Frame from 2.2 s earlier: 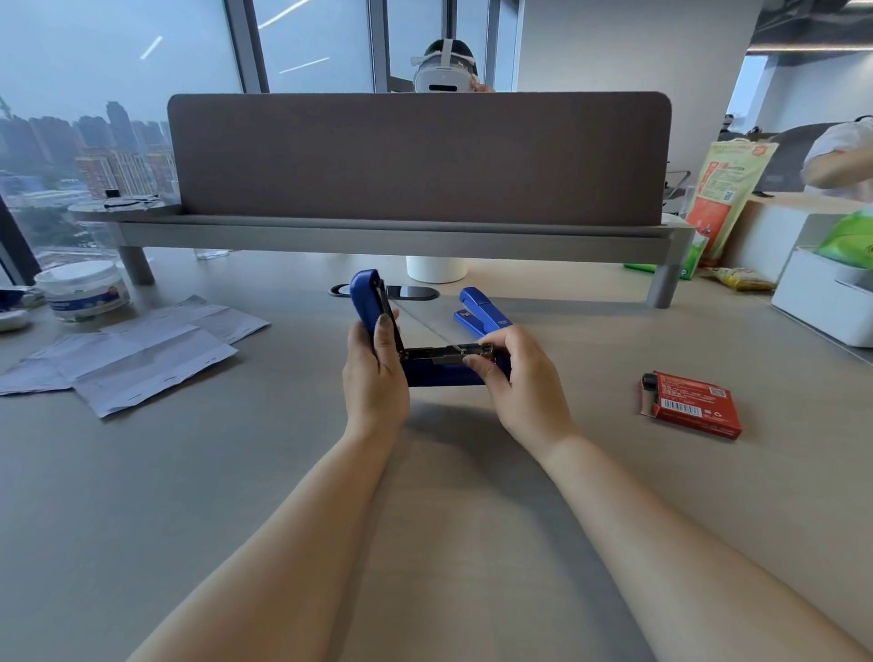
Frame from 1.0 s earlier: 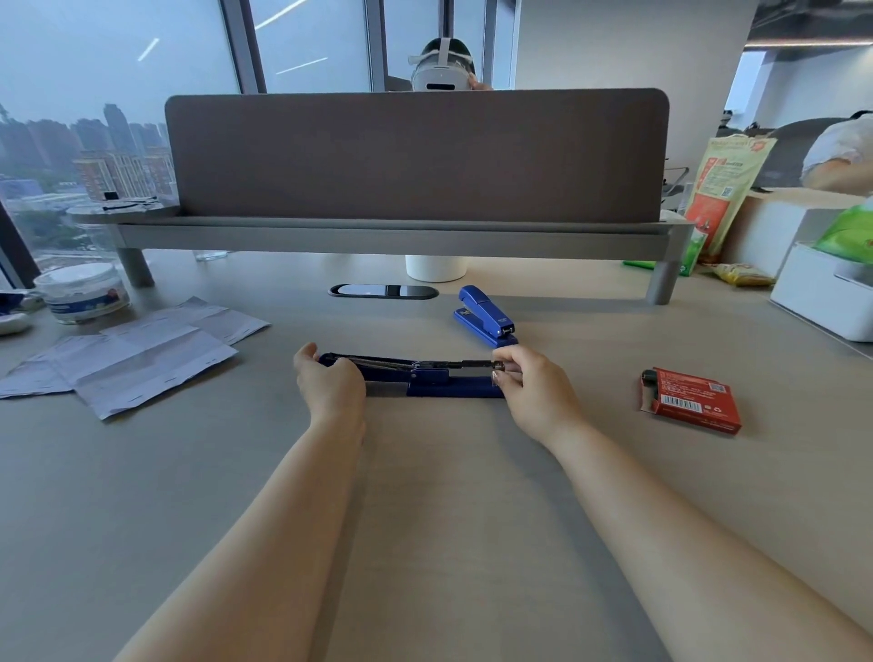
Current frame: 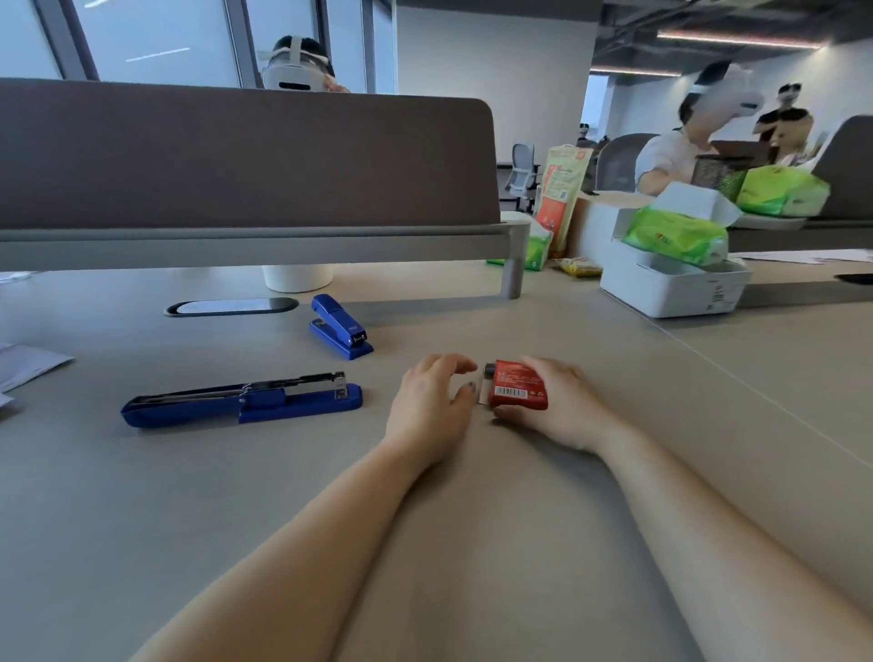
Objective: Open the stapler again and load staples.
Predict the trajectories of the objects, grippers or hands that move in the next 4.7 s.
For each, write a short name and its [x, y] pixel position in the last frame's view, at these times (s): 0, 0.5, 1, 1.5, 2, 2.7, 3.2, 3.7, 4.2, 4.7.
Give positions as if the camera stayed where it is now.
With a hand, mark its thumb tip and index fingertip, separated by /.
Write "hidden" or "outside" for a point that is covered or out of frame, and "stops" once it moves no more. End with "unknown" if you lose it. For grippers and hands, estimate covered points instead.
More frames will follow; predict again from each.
red staple box: [517, 386] [510, 401] [505, 406] [510, 400] stops
strip of staples: hidden hidden hidden [449, 386] [437, 384] [325, 346] [313, 379] [314, 380] hidden hidden
left hand: [469, 380]/[474, 360] [453, 394]/[469, 384] [465, 394]/[465, 387] [435, 386]/[437, 384] [417, 388]/[415, 386] [259, 396]/[254, 361] [263, 402]/[255, 366] [264, 402]/[257, 366] [170, 373]/[117, 372] [252, 371]/[233, 305]
right hand: [491, 413]/[518, 354] [489, 429]/[496, 368] [489, 436]/[489, 372] [494, 427]/[497, 373] [463, 354]/[450, 384] [341, 347]/[333, 341] [330, 369]/[319, 365] [331, 373]/[325, 369] [311, 404]/[343, 365] [401, 308]/[394, 327]

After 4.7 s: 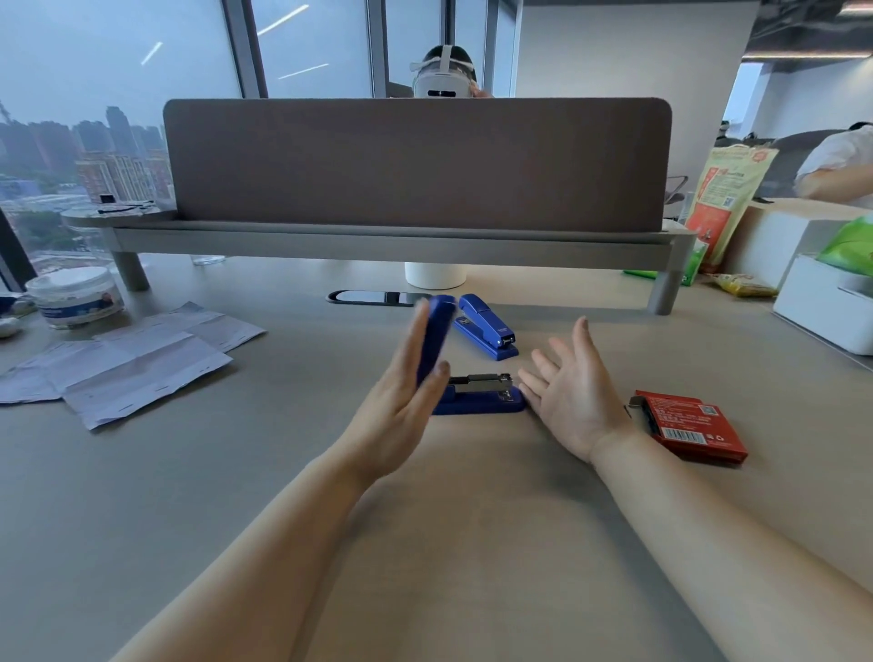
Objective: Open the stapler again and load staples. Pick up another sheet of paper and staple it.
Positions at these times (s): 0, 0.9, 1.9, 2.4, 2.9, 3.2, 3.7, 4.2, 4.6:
large blue stapler: [453, 382] [396, 383] [263, 395] [276, 370] [274, 387] stops
creased white paper sheet: [142, 377] [142, 377] [142, 377] [201, 393] [212, 402] [211, 401] [205, 403] [223, 395] [207, 387]
left hand: [443, 362]/[432, 299] [379, 396]/[364, 388] [143, 424]/[135, 408] [128, 456]/[165, 447] [117, 455]/[142, 444] [110, 459]/[140, 451] [112, 458]/[145, 451] [210, 405]/[224, 357] [214, 407]/[252, 351]
right hand: [577, 316]/[551, 333] [452, 352]/[473, 343] [253, 399]/[262, 375] [307, 375]/[295, 344] [295, 376]/[286, 358] [293, 385]/[284, 368] [297, 387]/[286, 366] stops

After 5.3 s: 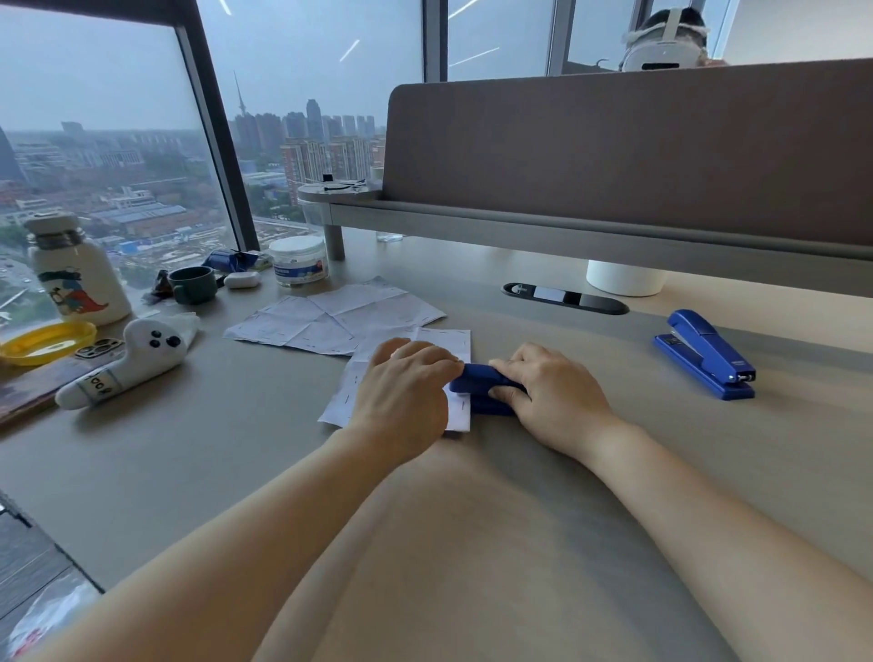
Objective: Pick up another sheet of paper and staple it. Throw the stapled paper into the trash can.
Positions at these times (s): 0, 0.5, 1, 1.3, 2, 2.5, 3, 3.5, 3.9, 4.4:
large blue stapler: [488, 389] [482, 389] [495, 382] [520, 372] [532, 404] [532, 404] [532, 404] [532, 404] [532, 404] hidden
creased white paper sheet: [409, 371] [409, 371] [402, 370] [401, 365] [397, 304] [342, 376] [264, 415] [80, 418] outside outside
left hand: [421, 390]/[454, 376] [434, 406]/[456, 381] [477, 434]/[450, 359] [419, 374]/[430, 375] [344, 318]/[266, 267] [243, 346]/[254, 343] [100, 391]/[135, 389] outside/[17, 402] outside outside
right hand: [492, 379]/[483, 352] [498, 402]/[495, 373] [506, 382]/[502, 353] [535, 370]/[540, 347] [470, 311]/[476, 324] [400, 315]/[397, 319] [352, 329]/[317, 351] [138, 410]/[166, 375] outside outside

